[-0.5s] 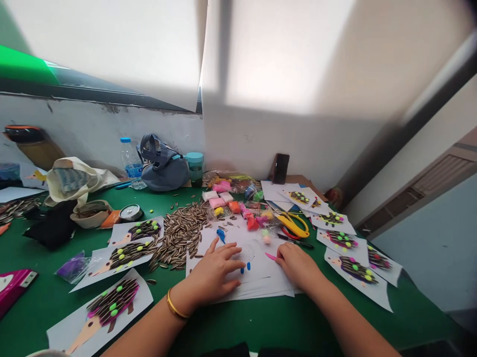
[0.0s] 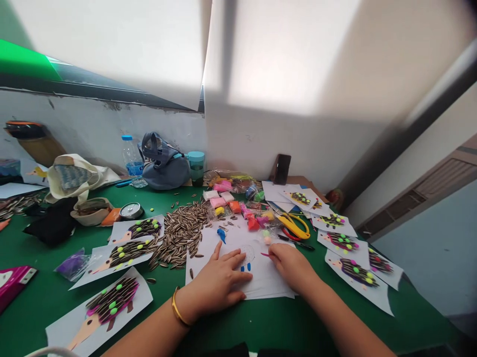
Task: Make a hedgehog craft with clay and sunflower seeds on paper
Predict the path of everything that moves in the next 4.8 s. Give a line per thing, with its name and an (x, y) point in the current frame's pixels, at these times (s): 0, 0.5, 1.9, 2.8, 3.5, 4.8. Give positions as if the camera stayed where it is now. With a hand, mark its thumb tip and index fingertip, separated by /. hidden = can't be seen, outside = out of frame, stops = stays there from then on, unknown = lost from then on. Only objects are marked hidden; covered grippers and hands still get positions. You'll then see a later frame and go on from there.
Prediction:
pink clay tool: (268, 255) (252, 261) (274, 256) (276, 255) (270, 255) hidden
paper card with blue-legged hedgehog outline: (247, 260) (247, 260) (247, 260) (247, 260) (247, 260) (234, 261)
right hand: (274, 255)/(270, 260) (256, 255)/(252, 260) (279, 256)/(275, 258) (283, 256)/(277, 254) (277, 254)/(268, 250) (259, 252)/(255, 250)

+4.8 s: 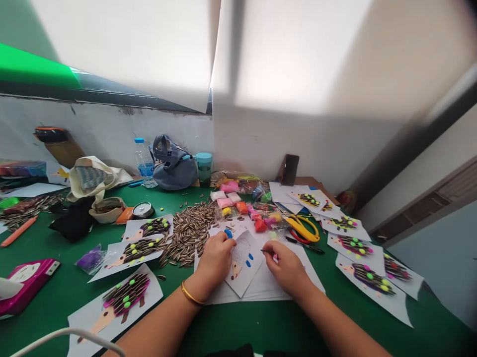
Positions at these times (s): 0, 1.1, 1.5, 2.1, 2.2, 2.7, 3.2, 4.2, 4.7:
single sunflower seed: (266, 251) (253, 268) (254, 270) (254, 268) (254, 268) (254, 268) (256, 259) stops
right hand: (267, 253)/(262, 252) (260, 271)/(256, 272) (260, 271)/(256, 273) (261, 271)/(257, 272) (261, 271)/(257, 272) (261, 271)/(256, 273) (262, 262)/(258, 263) stops

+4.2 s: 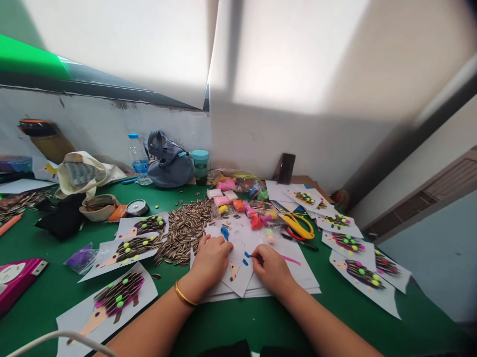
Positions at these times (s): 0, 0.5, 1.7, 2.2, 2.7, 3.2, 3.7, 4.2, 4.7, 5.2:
blue clay lump: (225, 232) (225, 232) (225, 232) (225, 232) (226, 233) (221, 229) (223, 231) (214, 232) (221, 234) (219, 232)
single sunflower seed: (253, 256) (253, 257) (261, 250) (249, 232) stops
left hand: (224, 252)/(232, 251) (224, 252)/(232, 251) (223, 249)/(222, 250) (224, 249)/(230, 251) (225, 239)/(229, 227) (226, 233)/(227, 227) (226, 228)/(228, 222) (214, 222)/(221, 225) (221, 226)/(223, 233) (228, 230)/(227, 228)
right hand: (258, 259)/(254, 259) (257, 260)/(253, 261) (261, 251)/(258, 252) (263, 240)/(254, 234) (264, 257)/(255, 256) (264, 256)/(256, 256) stops

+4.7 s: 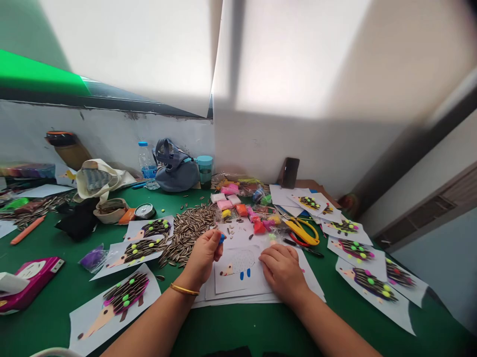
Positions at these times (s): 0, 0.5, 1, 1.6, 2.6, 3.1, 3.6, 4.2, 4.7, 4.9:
blue clay lump: (222, 238) (220, 236) (221, 239) (225, 237) (229, 241) (229, 240) (226, 240) (234, 256) hidden hidden
small clear plastic bag: hidden hidden hidden hidden (267, 243) (268, 242) (280, 239) (261, 253) (254, 258) (254, 259)
left hand: (222, 230)/(224, 237) (229, 234)/(228, 232) (225, 231)/(230, 230) (232, 237)/(231, 230) (231, 235)/(234, 236) (236, 240)/(235, 233) (235, 238)/(234, 237) (248, 253)/(247, 256) (253, 262)/(247, 267) (252, 259)/(247, 268)
right hand: (265, 261)/(259, 262) (267, 260)/(261, 260) (268, 259)/(261, 259) (268, 259)/(261, 258) (286, 249)/(277, 233) (284, 245)/(278, 236) (286, 242)/(284, 242) (272, 256)/(268, 257) (251, 275)/(253, 251) (256, 273)/(255, 252)

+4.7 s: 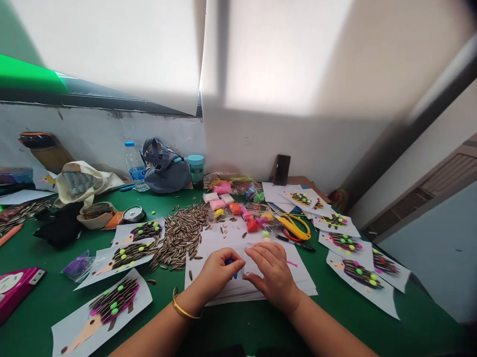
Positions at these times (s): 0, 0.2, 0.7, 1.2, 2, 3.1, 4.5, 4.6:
blue clay lump: hidden hidden hidden (232, 264) (232, 255) (248, 258) hidden hidden
small clear plastic bag: (247, 257) (246, 258) (247, 260) (247, 256) (247, 256) (249, 254) (278, 234) (278, 235)
left hand: (246, 261)/(240, 266) (244, 258)/(240, 267) (244, 260)/(240, 265) (248, 261)/(244, 269) (240, 261)/(239, 251) (244, 262)/(252, 253) (224, 243)/(226, 234) (220, 240)/(222, 231)
right hand: (244, 274)/(245, 250) (248, 271)/(247, 251) (246, 274)/(252, 258) (254, 264)/(252, 268) (256, 263)/(254, 267) (260, 259)/(257, 263) (284, 242)/(278, 239) (281, 244)/(277, 239)

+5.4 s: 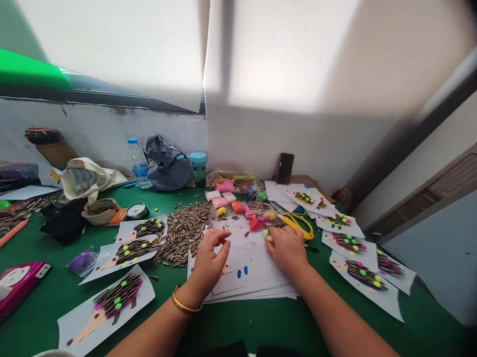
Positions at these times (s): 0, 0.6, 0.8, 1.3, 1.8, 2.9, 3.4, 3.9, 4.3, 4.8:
light green clay ball: (266, 233) (240, 248) (238, 247) (232, 243) (230, 249) (224, 253) (229, 244) (231, 243) (231, 243) (227, 239)
peach clay ball: (269, 239) (249, 252) hidden hidden hidden hidden hidden hidden hidden hidden
left hand: (228, 242)/(232, 235) (243, 251)/(247, 244) (240, 247)/(244, 245) (233, 240)/(238, 239) (233, 239)/(234, 246) (238, 245)/(234, 232) (237, 243)/(238, 245) (236, 244)/(236, 238) (236, 244)/(237, 240) (233, 240)/(233, 233)
right hand: (269, 238)/(269, 236) (251, 257)/(246, 247) (253, 256)/(246, 245) (261, 251)/(253, 239) (263, 250)/(259, 248) (258, 255)/(248, 243) (265, 246)/(258, 243) (265, 240)/(263, 233) (269, 237)/(265, 237) (274, 238)/(265, 230)

